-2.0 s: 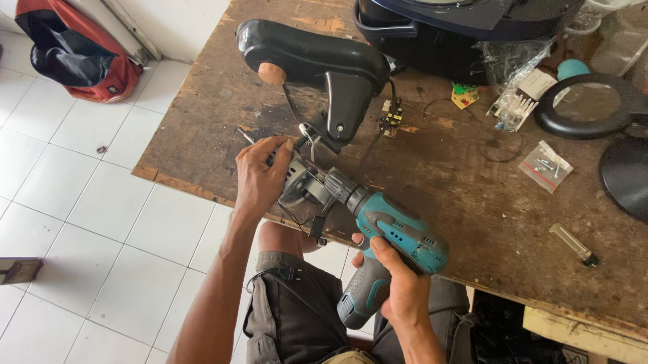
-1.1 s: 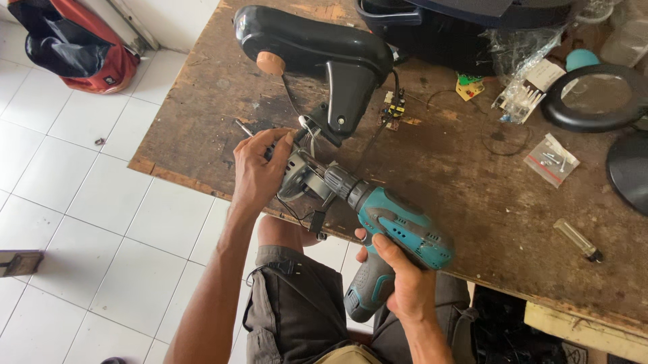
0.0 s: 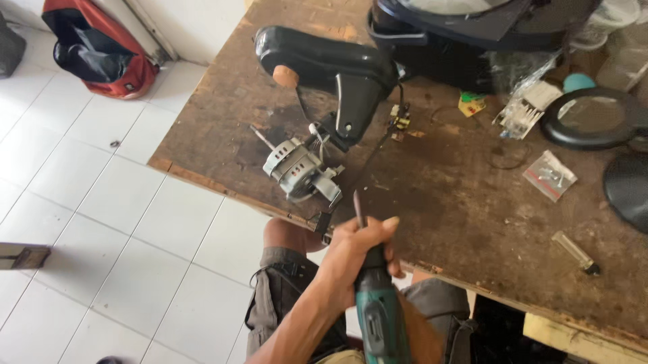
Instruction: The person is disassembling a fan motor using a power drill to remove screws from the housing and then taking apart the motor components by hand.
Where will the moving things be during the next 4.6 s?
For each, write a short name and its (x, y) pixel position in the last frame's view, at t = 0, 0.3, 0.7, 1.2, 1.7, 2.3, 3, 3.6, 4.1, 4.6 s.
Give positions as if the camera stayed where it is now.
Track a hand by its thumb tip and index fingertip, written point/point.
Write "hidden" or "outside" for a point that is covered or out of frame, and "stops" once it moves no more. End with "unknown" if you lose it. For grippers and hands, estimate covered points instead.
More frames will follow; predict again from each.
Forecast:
teal cordless drill: (379, 308) (400, 291) (390, 269) (399, 242) (390, 232) (392, 230) (395, 216) (399, 213) (397, 212) (423, 225)
left hand: (397, 225)/(374, 243) (394, 185)/(383, 220) (375, 171)/(369, 190) (335, 183)/(336, 174) (291, 151)/(300, 145) (291, 150)/(301, 144) (288, 150)/(301, 145) (288, 142)/(299, 140) (285, 142)/(284, 142) (290, 145)/(291, 148)
right hand: (375, 314)/(382, 306) (366, 306)/(376, 300) (359, 286)/(400, 240) (371, 252)/(371, 236) (369, 243)/(366, 229) (371, 241)/(367, 230) (367, 230)/(369, 259) (374, 227)/(369, 234) (371, 227)/(367, 233) (402, 241)/(392, 228)

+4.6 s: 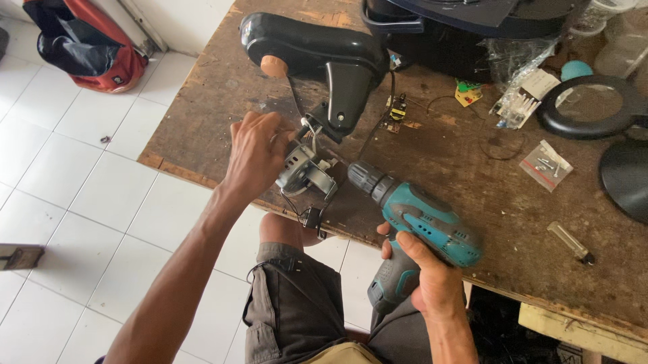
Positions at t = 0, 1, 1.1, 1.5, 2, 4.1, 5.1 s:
teal cordless drill: (425, 222) (442, 181) (429, 175) (425, 175) (425, 175) (425, 175) (406, 240)
silver fan motor: (297, 169) (297, 168) (295, 167) (296, 170) (294, 169) (278, 176) (313, 145)
left hand: (289, 142)/(290, 145) (279, 132)/(285, 133) (285, 133)/(290, 135) (296, 135)/(302, 136) (295, 137)/(298, 132) outside (317, 174)/(287, 153)
right hand: (403, 238)/(394, 226) (445, 200)/(459, 156) (440, 196)/(447, 152) (435, 204)/(434, 146) (307, 156)/(311, 159) (437, 211)/(448, 149) (385, 252)/(380, 237)

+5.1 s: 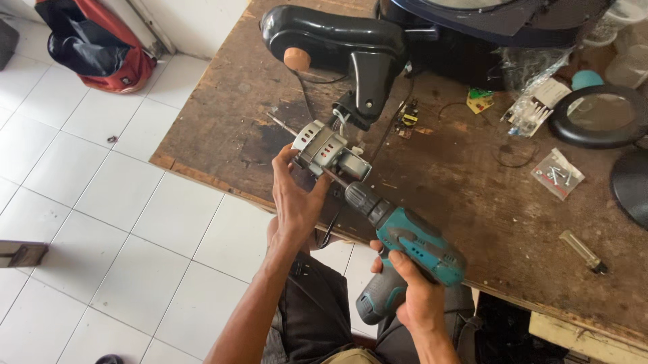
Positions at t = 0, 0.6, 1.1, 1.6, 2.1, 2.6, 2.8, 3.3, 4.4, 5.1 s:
teal cordless drill: (415, 246) (403, 244) (394, 240) (406, 234) (407, 233) (408, 234) (411, 232) (493, 221) (436, 187) (436, 187)
left hand: (326, 177)/(297, 157) (327, 175)/(297, 158) (327, 171)/(292, 149) (330, 176)/(298, 159) (293, 157)/(295, 159) (294, 158)/(291, 158) (293, 158)/(289, 162) (289, 151)/(289, 147) (289, 179)/(291, 175) (302, 193)/(300, 187)
right hand: (394, 257)/(389, 242) (378, 254)/(373, 245) (369, 253)/(373, 228) (381, 249)/(373, 247) (385, 247)/(379, 238) (385, 248)/(378, 246) (389, 250)/(380, 242) (459, 235)/(459, 225) (345, 193)/(343, 174) (326, 175)/(332, 177)

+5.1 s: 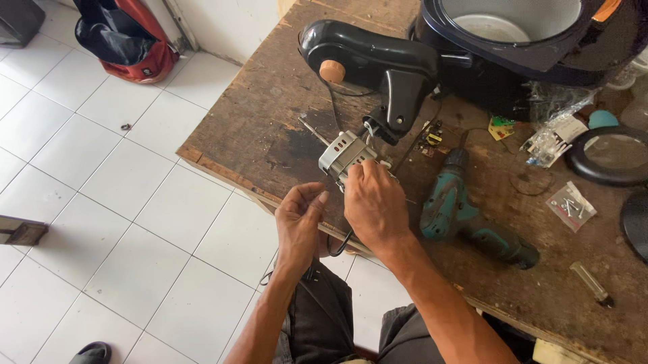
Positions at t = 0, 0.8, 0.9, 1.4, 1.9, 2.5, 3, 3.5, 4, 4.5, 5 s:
silver fan motor: (347, 157) (349, 161) (349, 161) (349, 161) (349, 164) (349, 163) (348, 163) (355, 167) (358, 169) stops
long silver screw: hidden (415, 221) (434, 219) (486, 214) (542, 208) stops
left hand: (325, 198)/(322, 192) (413, 229)/(410, 218) (429, 229)/(423, 212) (299, 136)/(297, 132) (308, 130)/(306, 134) (354, 156)/(328, 153) (351, 155)/(328, 154) (350, 161)/(328, 156) (336, 153)/(320, 147) (362, 175)/(330, 139) (361, 173)/(341, 147)
right hand: (349, 184)/(355, 186) (422, 229)/(416, 222) (443, 222)/(441, 215) (554, 208)/(562, 199) (465, 221)/(474, 200) (330, 197)/(371, 148) (341, 194)/(370, 156) (349, 205)/(381, 162) (350, 207)/(383, 163) (351, 210)/(378, 158) (397, 209)/(425, 158)

